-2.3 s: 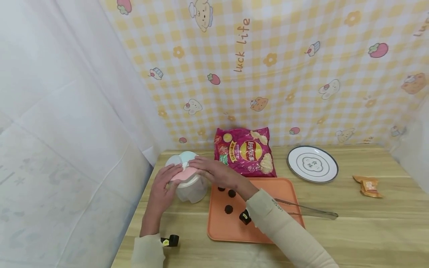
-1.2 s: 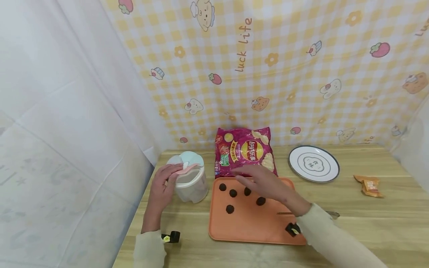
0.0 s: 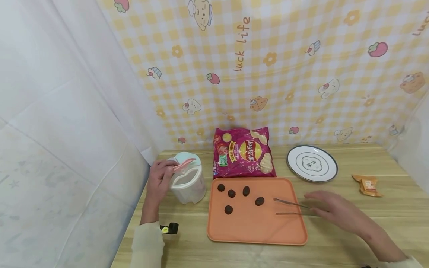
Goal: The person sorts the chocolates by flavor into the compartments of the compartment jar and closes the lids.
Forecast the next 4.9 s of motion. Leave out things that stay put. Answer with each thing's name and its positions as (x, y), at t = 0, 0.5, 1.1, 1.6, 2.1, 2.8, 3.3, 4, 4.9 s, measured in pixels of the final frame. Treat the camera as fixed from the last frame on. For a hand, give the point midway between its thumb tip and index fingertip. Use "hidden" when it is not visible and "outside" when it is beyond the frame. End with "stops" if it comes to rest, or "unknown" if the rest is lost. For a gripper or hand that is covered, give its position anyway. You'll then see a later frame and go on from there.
metal tongs: (302, 210) (303, 210) (302, 209) (299, 205) (292, 201) (286, 200) (284, 200) (282, 200) (245, 173)
dark chocolate piece: (259, 201) (259, 201) (259, 201) (259, 201) (259, 201) (259, 201) (259, 202) (257, 201) (217, 175)
right hand: (307, 205) (307, 210) (305, 212) (303, 210) (295, 205) (288, 203) (287, 203) (287, 203) (249, 177)

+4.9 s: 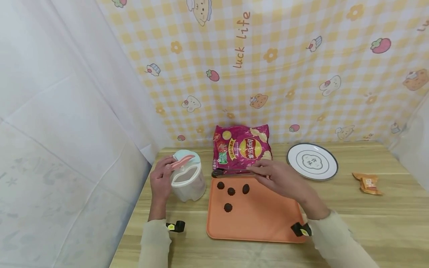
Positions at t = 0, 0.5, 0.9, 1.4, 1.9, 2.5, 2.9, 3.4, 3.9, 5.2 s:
metal tongs: (244, 172) (215, 170) (209, 174) (211, 174) (222, 174) (256, 184) (267, 185) (268, 188) (268, 189) (226, 171)
dark chocolate piece: (217, 173) (189, 172) (183, 176) hidden hidden hidden hidden hidden hidden hidden
dark chocolate piece: (246, 189) (246, 189) (246, 189) (246, 189) (246, 189) (246, 189) (246, 189) (246, 189) (245, 188) (201, 169)
right hand: (249, 175) (218, 172) (210, 178) (210, 177) (225, 177) (256, 186) (267, 188) (269, 191) (269, 192) (230, 175)

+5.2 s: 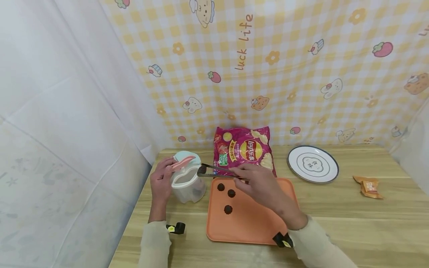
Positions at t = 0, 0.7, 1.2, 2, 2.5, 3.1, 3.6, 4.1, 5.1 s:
metal tongs: (227, 173) (215, 177) (216, 177) (254, 183) (284, 194) (294, 196) (299, 198) (299, 198) (304, 198)
dark chocolate piece: (202, 170) (190, 173) (191, 176) hidden hidden hidden hidden hidden hidden
right hand: (230, 177) (214, 180) (215, 180) (256, 186) (288, 198) (297, 200) (302, 201) (301, 199) (223, 171)

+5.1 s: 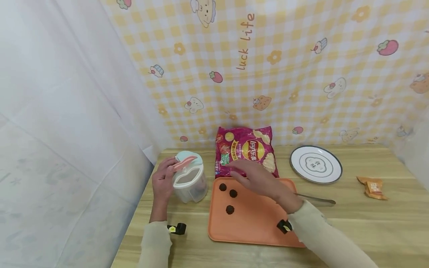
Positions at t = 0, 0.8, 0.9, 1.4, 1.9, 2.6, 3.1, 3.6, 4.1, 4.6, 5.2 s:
left hand: (171, 167) (172, 167) (172, 168) (174, 173) (177, 175) (177, 175) (175, 172) (166, 177) (168, 184) (175, 183) (179, 184)
right hand: (225, 172) (192, 164) (193, 164) (193, 165) (190, 171) (189, 170) (182, 177) (176, 185) (180, 187) (183, 183) (186, 180)

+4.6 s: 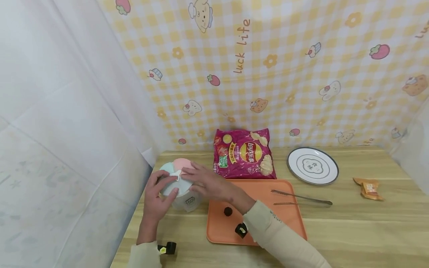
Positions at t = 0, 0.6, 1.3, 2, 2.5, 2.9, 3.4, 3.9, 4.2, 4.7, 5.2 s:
metal tongs: (302, 199) (302, 199) (302, 199) (302, 199) (302, 199) (302, 199) (296, 200) (295, 199) (288, 196) (268, 193) (255, 192)
left hand: (174, 185) (177, 186) (175, 183) (173, 180) (167, 174) (167, 172) (165, 175) stops
right hand: (181, 184) (184, 181) (183, 179) (237, 180) (291, 193) (299, 197) (300, 200) (299, 203) (295, 201) (276, 197) (258, 195)

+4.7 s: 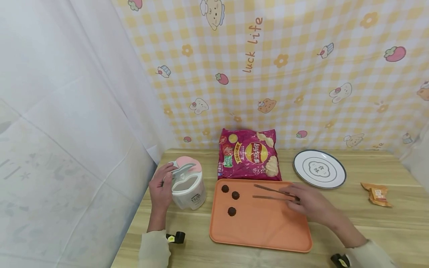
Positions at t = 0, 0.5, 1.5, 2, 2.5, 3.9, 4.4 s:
metal tongs: (282, 196) (266, 195) (260, 196) (259, 196) (258, 190) (216, 184) (215, 184)
dark chocolate piece: (235, 195) (235, 195) (236, 196) (236, 196) (233, 189) (191, 178) (191, 178)
right hand: (282, 199) (264, 196) (256, 200) (256, 200) (256, 194) (215, 187) (215, 187)

